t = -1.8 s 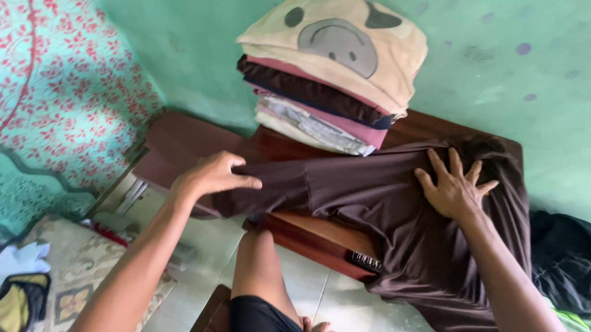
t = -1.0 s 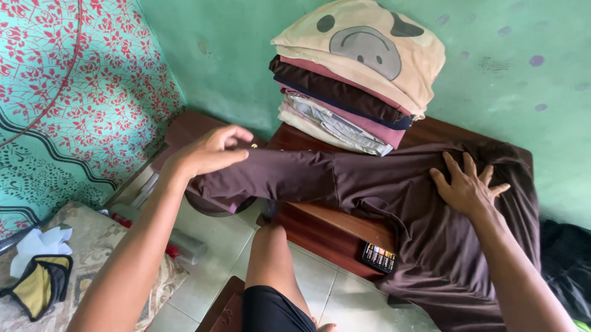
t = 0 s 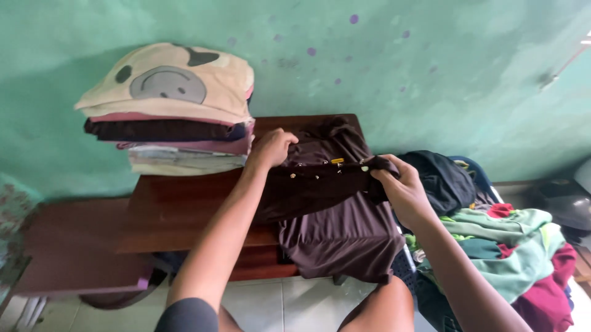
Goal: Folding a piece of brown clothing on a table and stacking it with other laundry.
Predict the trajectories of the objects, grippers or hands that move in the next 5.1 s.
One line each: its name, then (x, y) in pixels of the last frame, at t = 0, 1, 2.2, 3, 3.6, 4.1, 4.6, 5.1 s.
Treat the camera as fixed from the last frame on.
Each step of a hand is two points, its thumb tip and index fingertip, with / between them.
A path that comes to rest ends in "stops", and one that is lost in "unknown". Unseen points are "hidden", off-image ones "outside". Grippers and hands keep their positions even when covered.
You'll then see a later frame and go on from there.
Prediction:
brown garment: (328, 198) (323, 195) (315, 206) (243, 234) (238, 219) (222, 219) (226, 222) (232, 224)
left hand: (288, 140)/(295, 140) (297, 131)/(287, 139) (273, 113)/(276, 102) (83, 214)/(84, 206) (92, 202)/(79, 191) (36, 226)/(38, 211) (63, 223)/(56, 216) (176, 209)/(164, 201)
right hand: (375, 170)/(369, 164) (335, 189)/(340, 188) (348, 197)/(362, 184) (292, 214)/(296, 191) (305, 207)/(305, 185) (325, 214)/(316, 184) (329, 181)/(327, 178) (304, 204)/(307, 182)

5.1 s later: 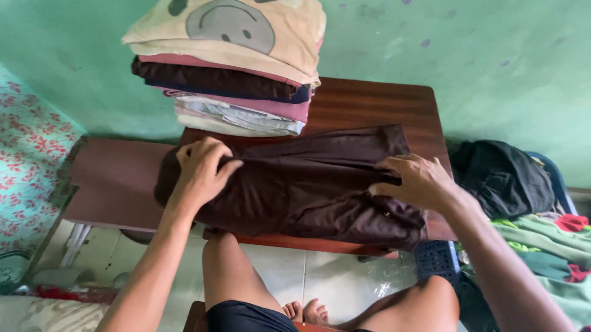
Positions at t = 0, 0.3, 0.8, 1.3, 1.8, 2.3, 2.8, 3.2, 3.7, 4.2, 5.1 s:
brown garment: (295, 191) (297, 189) (296, 187) (292, 183) (301, 182) (300, 184) (295, 185) (298, 182) (290, 182) (296, 188) (330, 182)
left hand: (239, 165)/(228, 154) (235, 167)/(228, 149) (260, 178)/(253, 150) (277, 171)/(271, 151) (287, 204)/(287, 188) (279, 195)/(275, 183) (275, 171)/(260, 154) (263, 174)/(254, 150) (261, 181)/(251, 152) (253, 176)/(244, 152) (182, 159)/(159, 161)
right hand: (377, 184)/(382, 160) (401, 181)/(400, 170) (423, 196)/(415, 180) (423, 161)/(431, 146) (405, 160)/(418, 128) (420, 179)/(416, 169) (404, 157)/(420, 144) (408, 152)/(418, 150) (413, 163)/(421, 168) (389, 163)/(410, 160) (381, 160)/(387, 130)

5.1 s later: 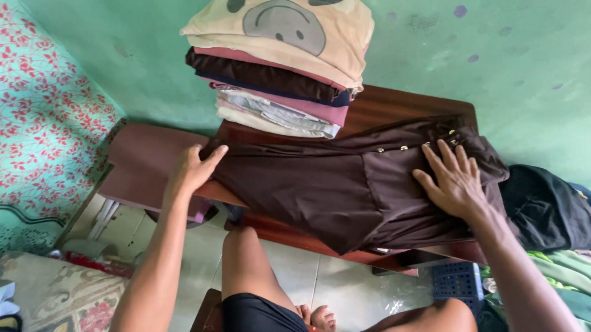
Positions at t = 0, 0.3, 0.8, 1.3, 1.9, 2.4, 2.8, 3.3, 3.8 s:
brown garment: (360, 189) (353, 188) (351, 178) (349, 188) (352, 182) (343, 186) (350, 181) (346, 181) (404, 197)
left hand: (220, 147)/(198, 146) (215, 133)/(196, 132) (260, 165)/(253, 136) (274, 167)/(270, 146) (256, 162)/(251, 157) (247, 163)/(231, 156) (209, 143)/(200, 161) (202, 142)/(197, 136) (323, 108)/(300, 68)
right hand: (417, 175)/(427, 145) (385, 182)/(391, 157) (370, 192)/(380, 160) (463, 157)/(491, 149) (479, 148)/(483, 148) (455, 143)/(472, 134) (356, 179)/(358, 153) (347, 182)/(353, 152) (321, 182)/(342, 116)

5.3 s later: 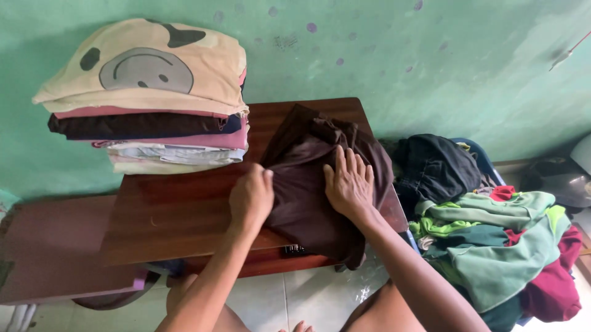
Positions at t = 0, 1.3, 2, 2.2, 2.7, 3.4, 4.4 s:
brown garment: (319, 184) (319, 185) (322, 180) (319, 171) (319, 185) (317, 179) (315, 180)
left hand: (270, 170)/(263, 176) (281, 132)/(287, 122) (315, 180)/(312, 163) (304, 229)/(296, 193) (284, 254)/(275, 207) (262, 144)/(251, 132) (258, 166)/(244, 169)
right hand: (326, 170)/(340, 147) (317, 135)/(324, 124) (326, 131)/(336, 106) (330, 195)/(332, 171) (370, 257)/(361, 215) (367, 157)/(365, 163) (376, 157)/(387, 146)

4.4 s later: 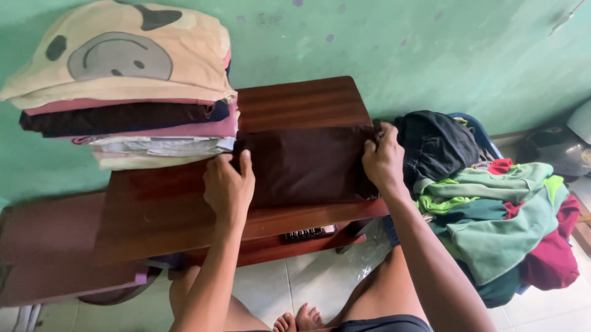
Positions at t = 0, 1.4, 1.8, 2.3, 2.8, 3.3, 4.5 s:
brown garment: (307, 166) (308, 161) (310, 170) (313, 209) (304, 153) (311, 166) (304, 172)
left hand: (245, 154)/(230, 158) (292, 151)/(277, 127) (284, 158)/(270, 138) (273, 192)/(265, 171) (249, 171)/(247, 170) (289, 164)/(276, 137) (247, 162)/(232, 166)
right hand: (371, 138)/(382, 125) (328, 144)/(337, 123) (342, 146)/(343, 129) (353, 188)/(349, 154) (374, 179)/(354, 152) (329, 169)/(333, 143) (344, 158)/(360, 138)

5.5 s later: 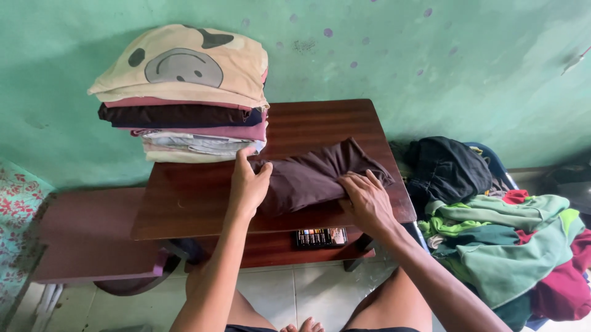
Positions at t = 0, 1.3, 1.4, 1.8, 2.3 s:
brown garment: (319, 177) (331, 179) (332, 179) (333, 181) (205, 60)
left hand: (270, 162)/(251, 147) (280, 161)/(261, 163) (284, 169)/(261, 161) (281, 167)/(262, 138) (116, 24)/outside
right hand: (343, 204)/(340, 177) (374, 175)/(390, 170) (372, 168)/(376, 160) (364, 165)/(377, 147) (268, 29)/(282, 7)

